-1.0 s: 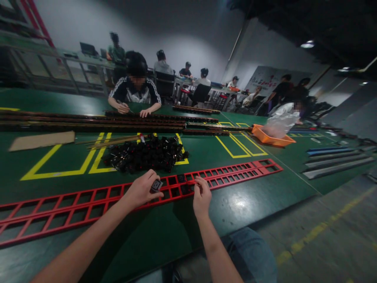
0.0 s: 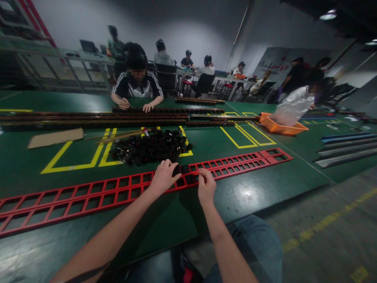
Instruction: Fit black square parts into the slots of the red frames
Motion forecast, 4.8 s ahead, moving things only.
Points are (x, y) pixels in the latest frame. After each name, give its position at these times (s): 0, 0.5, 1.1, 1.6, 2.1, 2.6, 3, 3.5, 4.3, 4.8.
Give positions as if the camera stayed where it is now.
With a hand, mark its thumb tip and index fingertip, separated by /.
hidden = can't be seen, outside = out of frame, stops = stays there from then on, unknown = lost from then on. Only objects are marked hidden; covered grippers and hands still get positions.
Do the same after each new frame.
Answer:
left hand: (180, 174)/(178, 165) (180, 173)/(178, 164) (174, 169)/(175, 169) (174, 169)/(176, 168) (179, 174)/(177, 168) (178, 172)/(175, 168) (177, 170)/(176, 166) (174, 170)/(175, 167) (172, 167)/(172, 166) (140, 166)/(138, 162)
right hand: (202, 175)/(197, 174) (201, 175)/(197, 173) (200, 175)/(197, 173) (201, 175)/(197, 173) (200, 175)/(197, 173) (200, 175)/(197, 173) (201, 175)/(197, 173) (200, 175)/(196, 174) (191, 178)/(186, 177) (192, 178)/(187, 177)

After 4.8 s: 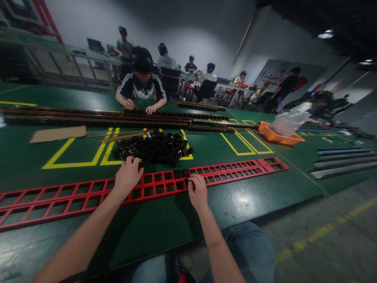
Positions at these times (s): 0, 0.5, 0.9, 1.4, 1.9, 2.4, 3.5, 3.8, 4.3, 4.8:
black square part: hidden (145, 166) (149, 169) (150, 168) (179, 180) (175, 178) (177, 180) (177, 182) (180, 183) (181, 183)
left hand: (141, 167)/(140, 163) (149, 168)/(150, 164) (151, 171)/(152, 166) (153, 171)/(154, 161) (180, 186)/(184, 174) (176, 184)/(180, 174) (178, 187)/(182, 177) (180, 190)/(181, 179) stops

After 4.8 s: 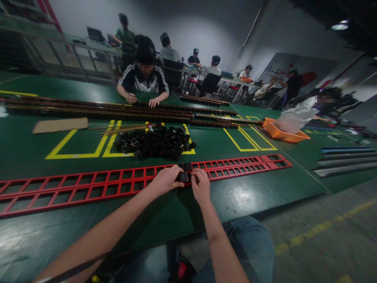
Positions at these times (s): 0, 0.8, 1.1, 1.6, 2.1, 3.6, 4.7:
left hand: (182, 185)/(182, 173) (182, 184)/(179, 174) (182, 184)/(181, 174) (182, 183)/(183, 175) (180, 178)/(182, 176) (160, 160)/(160, 151) (160, 164)/(163, 156)
right hand: (194, 175)/(190, 176) (192, 180)/(189, 181) (188, 182)/(187, 181) (189, 182)/(185, 175) (190, 182)/(184, 178) (189, 178)/(185, 179) (190, 177)/(186, 178)

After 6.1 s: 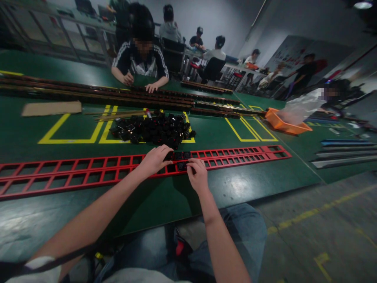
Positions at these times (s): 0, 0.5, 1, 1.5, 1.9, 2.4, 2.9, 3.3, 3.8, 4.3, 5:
left hand: (171, 162)/(172, 152) (174, 160)/(173, 152) (174, 160)/(172, 154) (173, 160)/(172, 153) (172, 159)/(172, 153) (156, 145)/(151, 133) (153, 147)/(152, 138) (158, 149)/(156, 144) (150, 150)/(156, 140) (155, 150)/(157, 140) (157, 146)/(158, 143)

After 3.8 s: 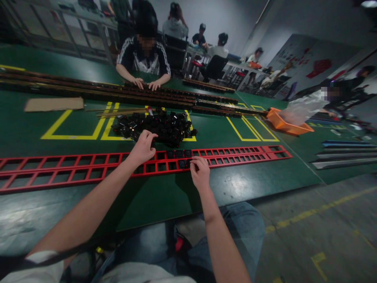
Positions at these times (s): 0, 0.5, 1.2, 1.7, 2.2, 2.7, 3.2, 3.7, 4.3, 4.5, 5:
black square part: (153, 143) (156, 143) (155, 142) (153, 140) (158, 147) (160, 152) stops
left hand: (151, 147)/(158, 137) (157, 147)/(159, 137) (158, 143)/(159, 141) (154, 146)/(156, 135) (164, 149)/(161, 143) (166, 157)/(161, 151) (166, 160)/(163, 152) (167, 159)/(164, 153) (167, 158)/(168, 147) stops

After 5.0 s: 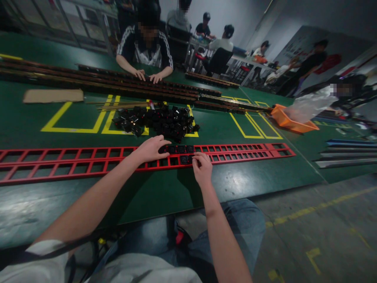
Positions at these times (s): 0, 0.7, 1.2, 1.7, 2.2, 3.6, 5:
left hand: (169, 153)/(171, 144) (170, 154)/(172, 142) (165, 147)/(167, 147) (163, 146)/(166, 147) (164, 143)/(165, 145) (157, 139)/(159, 131) (165, 144)/(160, 136)

